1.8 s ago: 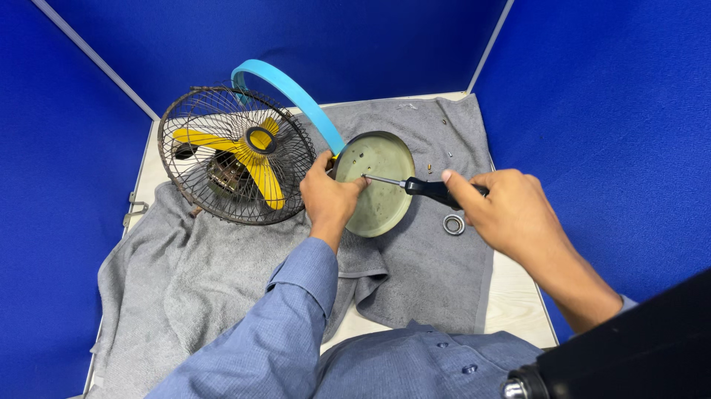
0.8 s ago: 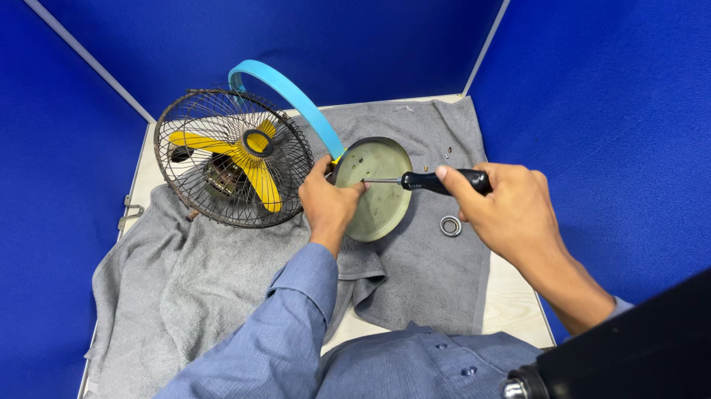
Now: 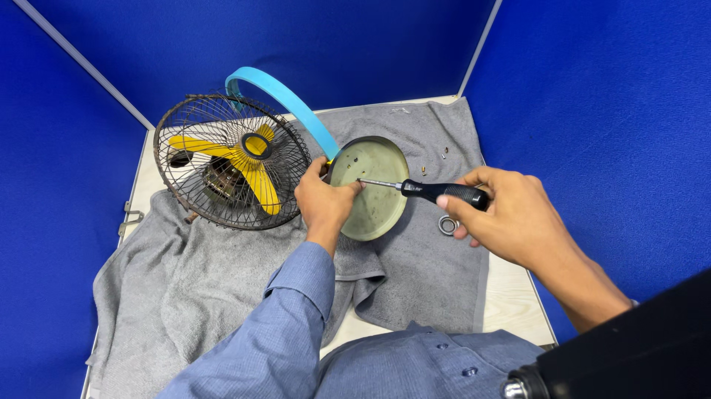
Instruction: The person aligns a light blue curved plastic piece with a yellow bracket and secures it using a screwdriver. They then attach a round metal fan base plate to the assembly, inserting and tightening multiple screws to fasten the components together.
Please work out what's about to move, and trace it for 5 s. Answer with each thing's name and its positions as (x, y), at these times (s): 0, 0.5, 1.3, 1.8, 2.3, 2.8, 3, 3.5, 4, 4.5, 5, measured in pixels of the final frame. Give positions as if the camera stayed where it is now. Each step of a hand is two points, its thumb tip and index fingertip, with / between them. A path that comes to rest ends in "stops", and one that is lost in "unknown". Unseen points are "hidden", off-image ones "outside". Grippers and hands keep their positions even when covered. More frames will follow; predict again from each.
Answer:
round metal fan base plate with light blue curved arm: (369, 187) (358, 179) (356, 171) (360, 172) stops
black-handled screwdriver: (417, 190) (405, 190) (476, 193) (453, 172) (451, 174) (455, 175) (452, 175) (440, 172) (438, 173) (462, 192) (446, 180)
left hand: (361, 185)/(329, 162) (350, 178)/(316, 155) (342, 160)/(323, 152) (348, 160)/(317, 149) (349, 163)/(317, 150) (349, 164)/(319, 152) stops
right hand: (443, 199)/(455, 197) (437, 171)/(453, 232) (455, 235)/(449, 229) (439, 187)/(443, 189) (437, 192)/(443, 190) (439, 193)/(444, 191) (435, 194)/(444, 194) (429, 191)/(435, 188) (432, 187)/(438, 186) (450, 196)/(447, 204) (436, 186)/(438, 199)

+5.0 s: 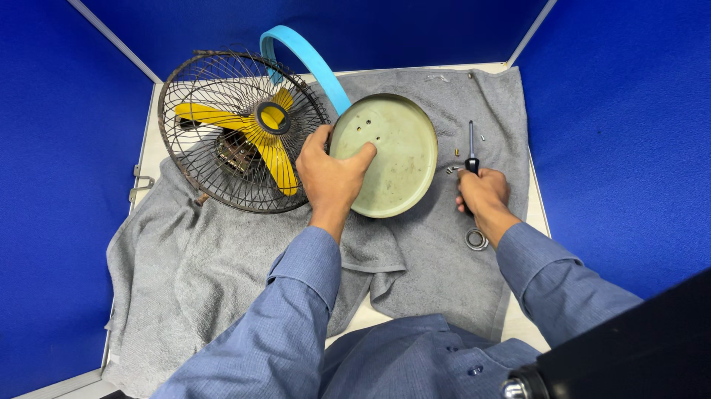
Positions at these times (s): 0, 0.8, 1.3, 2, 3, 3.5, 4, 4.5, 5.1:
round metal fan base plate with light blue curved arm: (383, 155) (384, 158) (378, 163) (387, 182) (388, 194) stops
black-handled screwdriver: (472, 164) (465, 161) (498, 137) (455, 158) (486, 142) (502, 167) (496, 175) (485, 173) (485, 173)
left hand: (369, 144)/(338, 133) (368, 147)/(337, 133) (363, 153)/(341, 141) (375, 174)/(347, 142) (379, 190)/(357, 150) (379, 189)/(355, 152) (378, 188)/(356, 154) (377, 177)/(355, 151) (376, 173)/(349, 149)
right hand: (461, 171)/(462, 184) (457, 173)/(462, 164) (478, 147)/(484, 144) (444, 167)/(446, 166) (460, 147)/(464, 141) (482, 174)/(484, 171) (481, 186)/(487, 182) (470, 183)/(477, 181) (468, 185)/(473, 181)

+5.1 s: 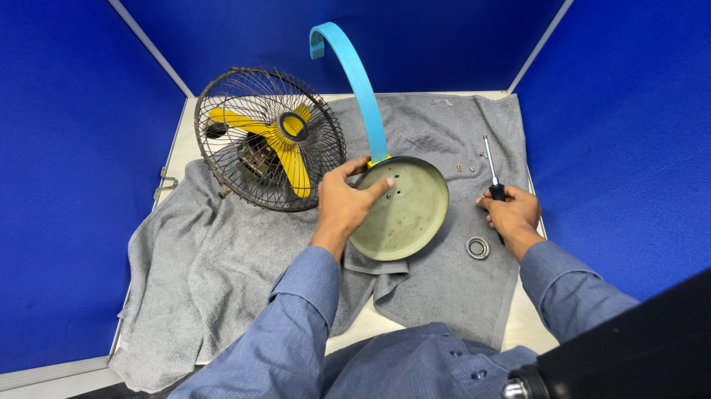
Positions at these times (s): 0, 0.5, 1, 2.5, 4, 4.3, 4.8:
round metal fan base plate with light blue curved arm: (399, 207) (396, 214) (392, 205) (400, 200) (401, 195) (397, 193) (389, 167)
black-handled screwdriver: (497, 191) (489, 190) (491, 192) (499, 188) (413, 189) (435, 191) (496, 212)
small silver screw: hidden hidden hidden hidden (394, 193) (410, 231) (396, 205)
left hand: (392, 182)/(366, 159) (389, 198)/(368, 164) (391, 192)/(367, 157) (392, 186)/(376, 155) (388, 184)/(368, 167) (383, 180)/(363, 165) (374, 155)/(358, 134)
right hand: (479, 201)/(485, 198) (473, 200)/(477, 197) (474, 201)/(480, 200) (481, 197)/(486, 195) (398, 195)/(403, 193) (422, 195)/(429, 192) (480, 216)/(490, 215)

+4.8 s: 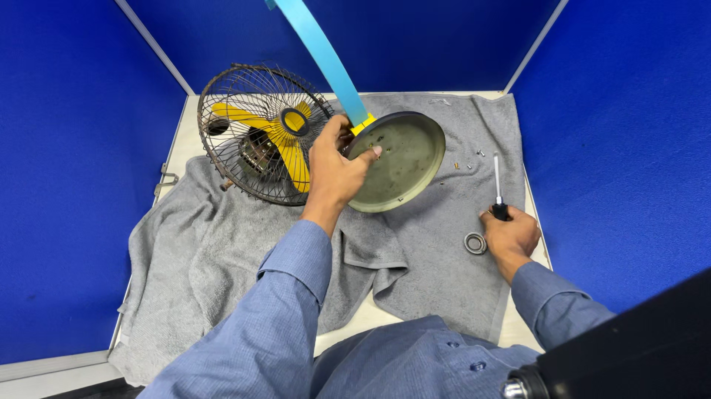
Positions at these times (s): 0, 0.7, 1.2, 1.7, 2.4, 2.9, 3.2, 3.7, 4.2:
round metal fan base plate with light blue curved arm: (393, 162) (422, 190) (413, 189) (406, 189) (404, 192) (409, 198) (412, 197) (405, 192) (410, 189)
black-handled screwdriver: (499, 209) (515, 189) (497, 167) (438, 176) (439, 178) (434, 187) (438, 181) (427, 170) (418, 158)
small silver screw: (400, 199) (432, 232) (429, 234) (421, 236) (409, 240) (411, 248) (416, 246) (416, 239) (424, 237)
small brass screw: (495, 200) (495, 185) (470, 166) (414, 181) (411, 180) (406, 185) (409, 182) (401, 176) (390, 164)
left hand: (379, 150)/(363, 128) (407, 175)/(385, 155) (397, 171)/(375, 153) (396, 188)/(376, 161) (389, 183)/(383, 166) (393, 189)/(385, 166) (399, 191)/(382, 163) (389, 179)/(378, 158) (390, 176)/(385, 156)
right hand: (483, 213)/(493, 212) (494, 185)/(497, 187) (472, 163)/(474, 161) (415, 181)/(416, 172) (412, 186)/(415, 179) (407, 195)/(410, 188) (412, 189)/(414, 182) (404, 179)/(406, 173) (394, 171)/(395, 165)

